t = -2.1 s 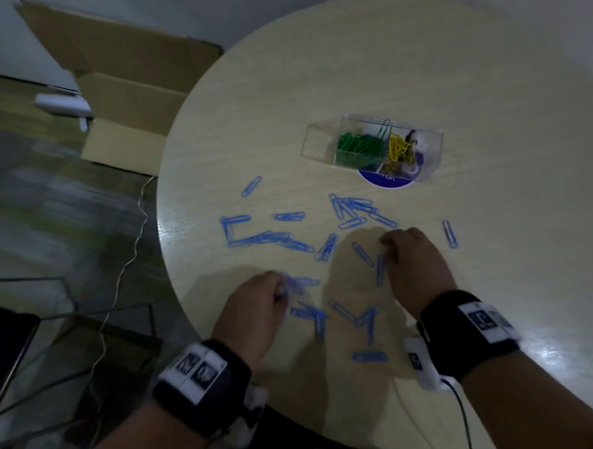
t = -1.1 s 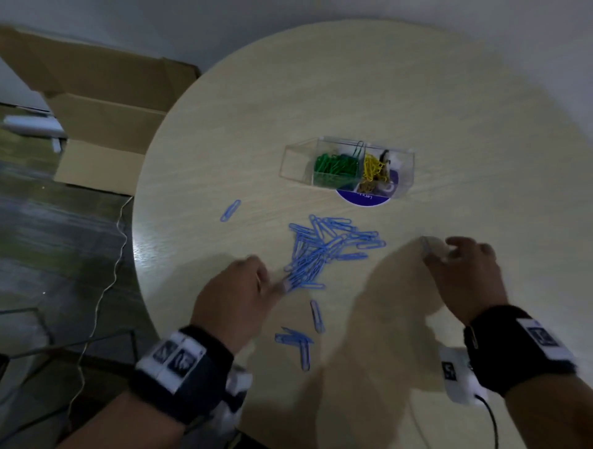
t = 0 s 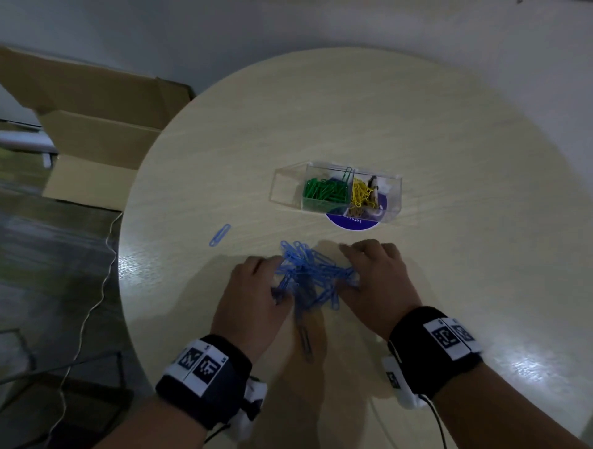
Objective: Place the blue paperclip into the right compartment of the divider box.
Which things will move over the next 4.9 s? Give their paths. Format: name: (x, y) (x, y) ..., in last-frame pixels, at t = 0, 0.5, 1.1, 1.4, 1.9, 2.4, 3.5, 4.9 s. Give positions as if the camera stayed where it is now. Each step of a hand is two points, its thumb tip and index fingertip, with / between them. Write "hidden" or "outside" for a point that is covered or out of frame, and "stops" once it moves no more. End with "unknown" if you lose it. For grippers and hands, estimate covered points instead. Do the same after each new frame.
pile of blue paperclips: (310, 275) (317, 278) (323, 269) (321, 267) (328, 266) (332, 275) (332, 275) (309, 276)
blue paperclip: (220, 235) (220, 235) (220, 235) (220, 235) (220, 235) (220, 235) (223, 231) (301, 221)
small bunch of blue paperclips: hidden hidden hidden (349, 280) (377, 273) (427, 245) (387, 197) (387, 197)
left hand: (287, 294)/(283, 265) (282, 292)/(288, 263) (298, 293)/(294, 263) (301, 293)/(290, 287) (320, 274)/(312, 276) (386, 182)/(375, 192) (225, 228)/(222, 225) (283, 290)/(284, 272)
right hand: (339, 286)/(342, 255) (359, 279)/(362, 258) (352, 298)/(359, 261) (348, 295)/(356, 280) (389, 289)/(377, 274) (436, 257)/(431, 241) (412, 189)/(412, 187) (343, 299)/(336, 280)

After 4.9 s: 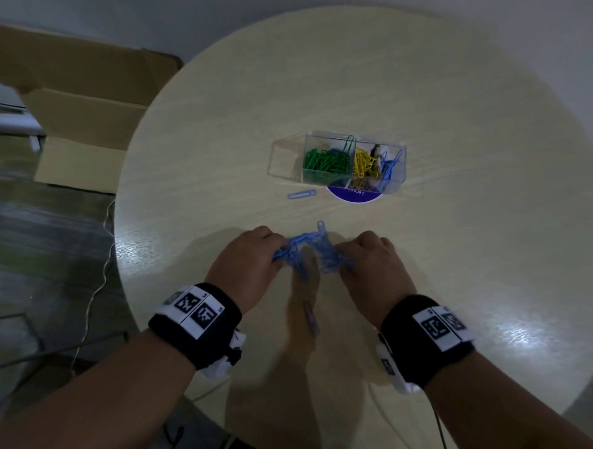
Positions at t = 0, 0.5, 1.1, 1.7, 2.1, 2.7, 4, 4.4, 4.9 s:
pile of blue paperclips: (311, 251) (311, 252) (311, 252) (311, 252) (311, 252) (310, 249) (390, 163) stops
blue paperclip: hidden (346, 276) (427, 206) (427, 160) (395, 159) hidden hidden hidden hidden
blue paperclip: hidden hidden hidden hidden (334, 260) (334, 260) (438, 180) (402, 156) hidden
left hand: (285, 264)/(286, 247) (274, 281)/(271, 274) (365, 164)/(363, 157) (347, 139)/(358, 133) (308, 244)/(314, 235) (289, 253)/(295, 236) (395, 146)/(385, 149) (339, 144)/(346, 147) (286, 198)/(291, 193)
right hand: (346, 271)/(338, 253) (353, 282)/(353, 280) (430, 215)/(432, 210) (427, 167)/(432, 163) (398, 160)/(394, 156) (396, 174)/(398, 162) (437, 197)/(448, 195) (404, 153)/(409, 150) (398, 168)/(395, 171)

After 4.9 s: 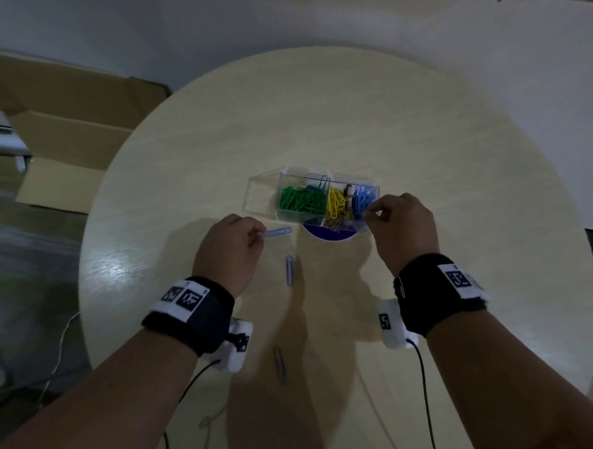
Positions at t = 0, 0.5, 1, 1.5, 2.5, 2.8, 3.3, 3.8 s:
blue paperclip: (277, 232) (277, 248) (288, 268) (314, 244) hidden hidden hidden hidden
blue paperclip: (290, 270) (290, 270) (284, 271) (312, 245) hidden hidden hidden hidden
left hand: (258, 237)/(264, 232) (265, 245)/(269, 245) (280, 274)/(279, 268) (305, 250)/(311, 242) (296, 175)/(303, 169) (276, 178)/(283, 174) (276, 175)/(282, 174) (286, 158)/(292, 165)
right hand: (371, 209)/(368, 211) (354, 245)/(372, 241) (286, 352)/(288, 344) (354, 276)/(352, 273) (373, 197)/(371, 201) (382, 220)/(376, 218) (376, 209)/(371, 209) (381, 165)/(362, 178)

